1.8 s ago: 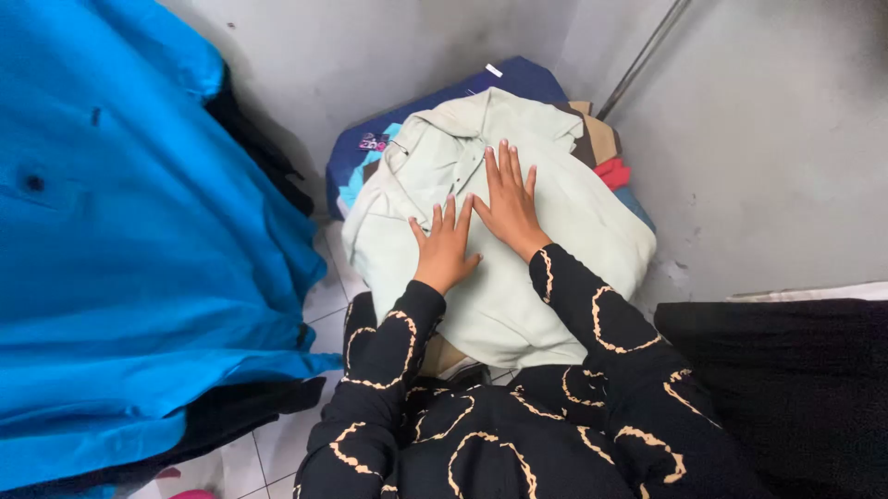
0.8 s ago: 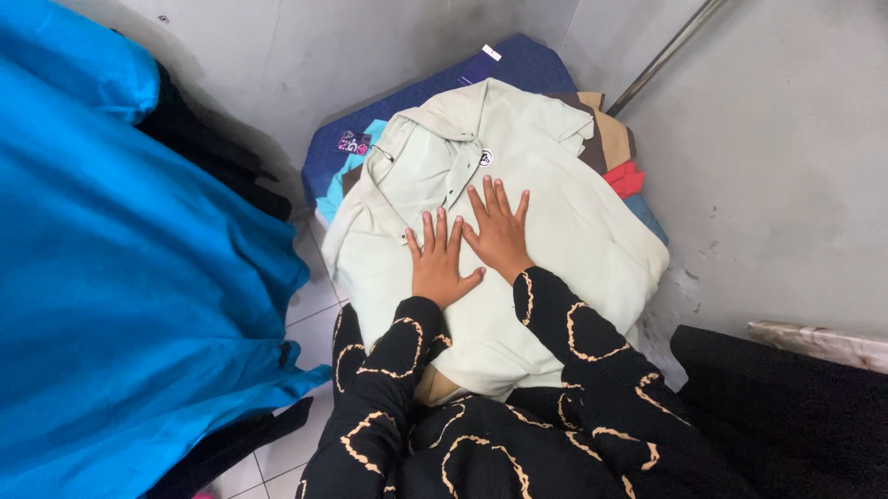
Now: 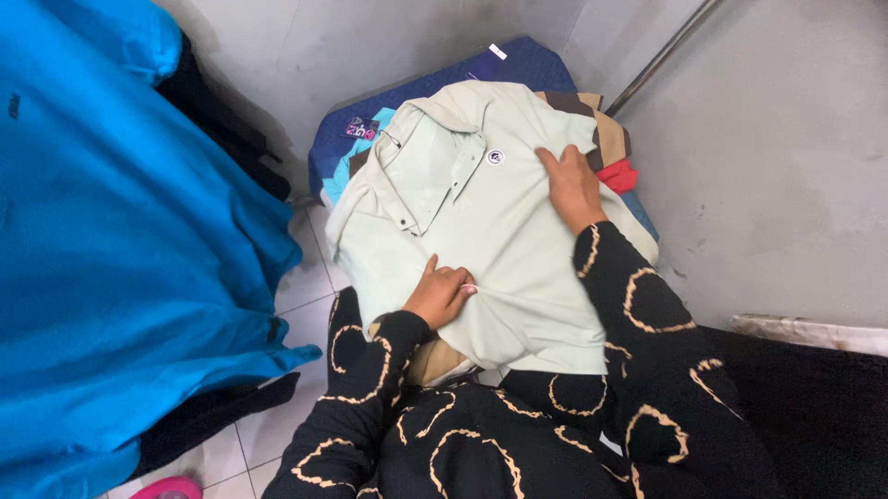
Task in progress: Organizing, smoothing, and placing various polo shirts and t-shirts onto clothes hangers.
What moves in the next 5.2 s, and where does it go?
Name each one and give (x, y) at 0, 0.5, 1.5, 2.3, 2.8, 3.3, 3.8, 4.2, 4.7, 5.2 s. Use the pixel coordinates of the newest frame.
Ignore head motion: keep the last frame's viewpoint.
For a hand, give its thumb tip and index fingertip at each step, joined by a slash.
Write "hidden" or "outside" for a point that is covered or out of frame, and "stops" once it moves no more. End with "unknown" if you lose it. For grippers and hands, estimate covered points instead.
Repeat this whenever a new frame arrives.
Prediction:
pale green polo shirt: (493, 233) (489, 284) (487, 268) (489, 256) (488, 256) (489, 254) stops
left hand: (474, 292)/(467, 288) (479, 350)/(474, 344) (443, 207)/(430, 189) (474, 237)/(465, 202) (476, 239)/(466, 201) (477, 237)/(466, 201) (476, 237)/(465, 202) (476, 236)/(466, 200) (474, 238)/(463, 201) (385, 254)/(376, 232)
right hand: (538, 153)/(555, 160) (590, 262)/(578, 266) (469, 195)/(471, 173) (566, 164)/(574, 159) (560, 162)/(573, 158) (479, 220)/(484, 190) (523, 198)/(551, 169) (470, 218)/(487, 178) (482, 202)/(496, 165) (426, 189)/(408, 182)

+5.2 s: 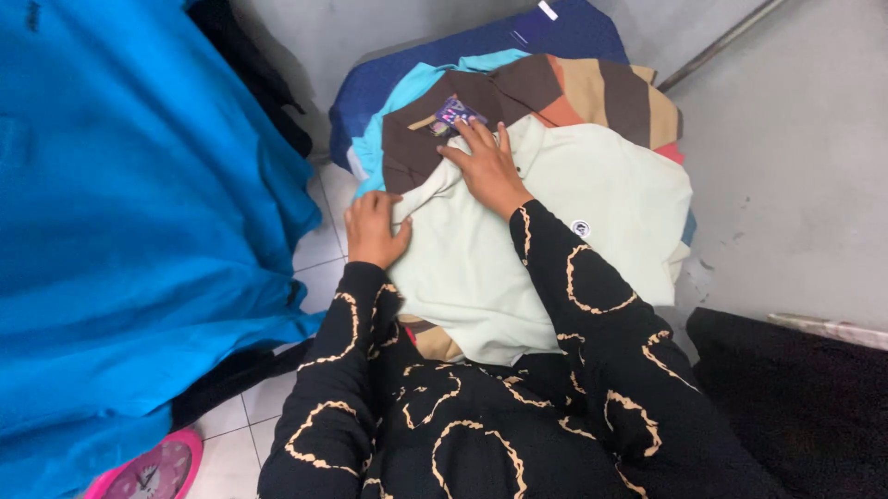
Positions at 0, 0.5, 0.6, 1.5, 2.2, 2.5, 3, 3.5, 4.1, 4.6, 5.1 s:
left hand: (407, 226)/(400, 202) (365, 178)/(361, 174) (358, 176)/(352, 175) (436, 213)/(417, 179) (439, 214)/(415, 176) (439, 215)/(415, 177) (437, 215)/(416, 178) (438, 215)/(416, 178) (437, 214)/(414, 175) (437, 214)/(416, 176) (436, 252)/(423, 201)
right hand: (461, 162)/(442, 151) (456, 142)/(453, 129) (451, 137)/(446, 125) (434, 239)/(437, 197) (442, 275)/(432, 247) (453, 254)/(463, 211) (423, 236)/(440, 184) (428, 266)/(440, 213) (437, 303)/(423, 276) (443, 258)/(454, 212) (444, 254)/(454, 207)

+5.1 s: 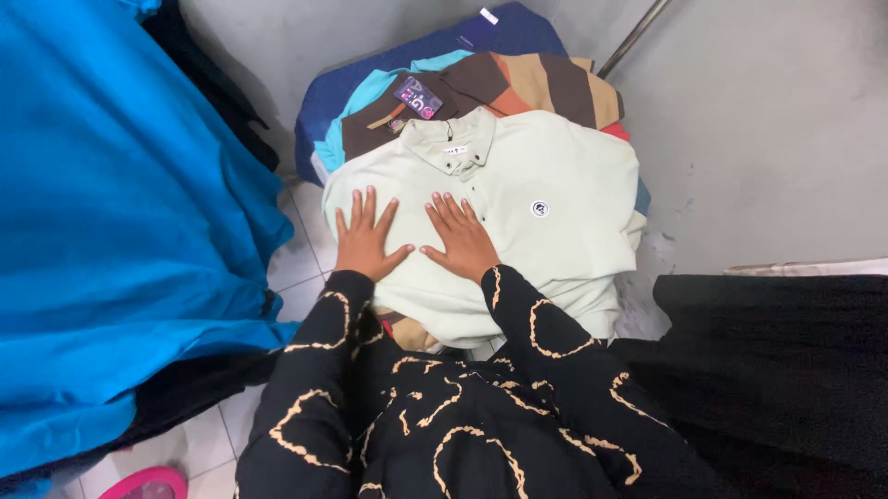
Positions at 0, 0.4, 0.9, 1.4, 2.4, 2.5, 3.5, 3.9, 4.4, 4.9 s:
left hand: (413, 249)/(396, 201) (442, 242)/(421, 200) (446, 240)/(419, 201) (497, 236)/(492, 197) (496, 244)/(483, 197) (495, 245)/(483, 199) (495, 243)/(483, 197) (495, 243)/(483, 197) (494, 244)/(485, 197) (488, 270)/(477, 221)
right hand: (420, 250)/(426, 205) (429, 242)/(424, 202) (438, 276)/(438, 239) (487, 225)/(488, 193) (475, 210)/(494, 171) (483, 208)/(500, 168) (513, 161)/(538, 127) (484, 211)/(502, 170) (483, 223)/(498, 186) (480, 247)/(493, 206)

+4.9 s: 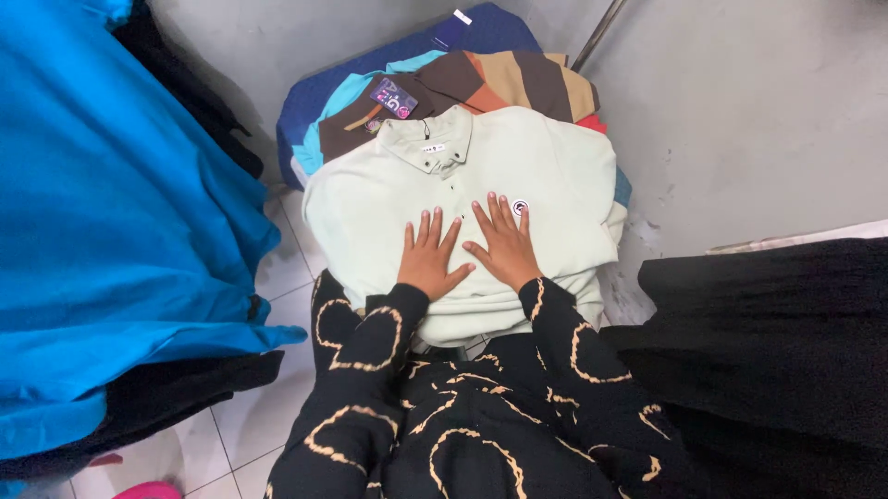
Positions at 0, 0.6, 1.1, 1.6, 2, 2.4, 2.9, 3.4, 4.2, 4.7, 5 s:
left hand: (473, 265)/(459, 219) (479, 255)/(459, 209) (458, 256)/(430, 214) (469, 259)/(443, 219) (444, 268)/(414, 231) (456, 240)/(420, 204) (441, 247)/(410, 210) (445, 241)/(411, 202) (454, 259)/(425, 222) (460, 240)/(429, 203) (457, 244)/(428, 206)
right hand: (463, 243)/(474, 203) (476, 205)/(496, 171) (495, 214)/(517, 181) (451, 228)/(475, 192) (471, 237)/(491, 203) (458, 212)/(483, 177) (467, 217)/(483, 183) (479, 207)/(507, 176) (472, 229)/(491, 198) (456, 210)/(479, 178) (456, 214)/(476, 181)

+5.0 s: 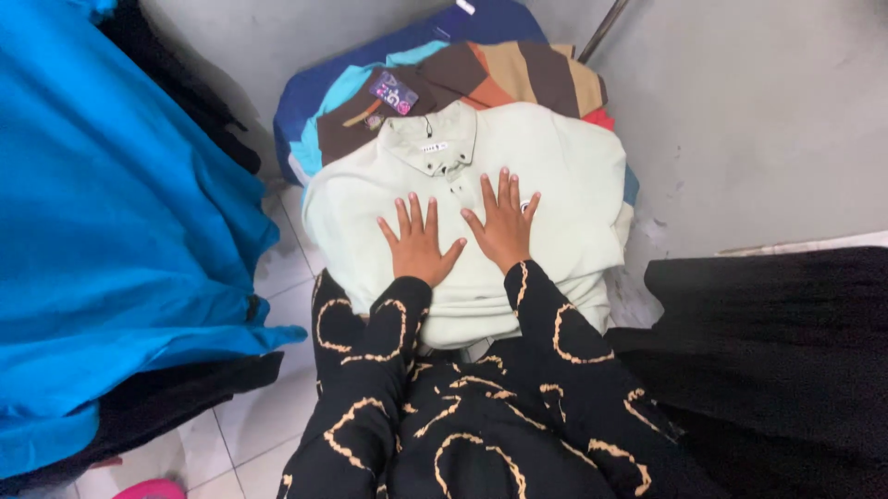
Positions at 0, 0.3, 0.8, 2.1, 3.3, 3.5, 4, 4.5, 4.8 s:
left hand: (462, 239)/(432, 198) (463, 239)/(432, 199) (461, 251)/(432, 211) (452, 232)/(420, 192) (456, 227)/(424, 183) (456, 230)/(424, 187) (458, 252)/(427, 210) (447, 217)/(408, 175) (442, 222)/(406, 179)
right hand: (462, 208)/(484, 173) (464, 209)/(485, 174) (468, 225)/(489, 190) (471, 207)/(491, 175) (471, 203)/(496, 169) (473, 203)/(495, 172) (471, 234)/(494, 199) (470, 190)/(495, 156) (464, 196)/(487, 159)

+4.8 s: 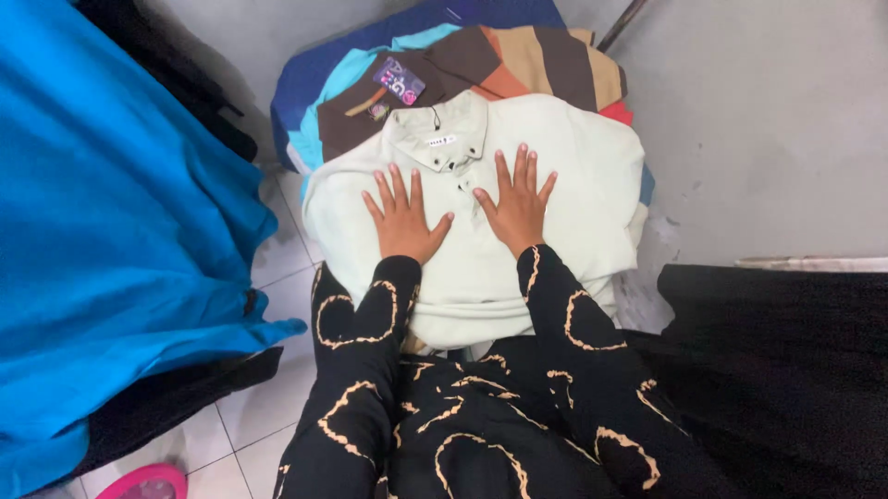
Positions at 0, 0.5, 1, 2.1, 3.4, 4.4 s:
left hand: (452, 216)/(415, 171) (451, 220)/(417, 177) (466, 243)/(440, 196) (465, 221)/(434, 175) (458, 213)/(424, 167) (467, 248)/(435, 206)
right hand: (474, 190)/(499, 152) (478, 193)/(500, 159) (475, 214)/(499, 176) (477, 193)/(499, 159) (480, 186)/(502, 151) (549, 185)/(587, 160)

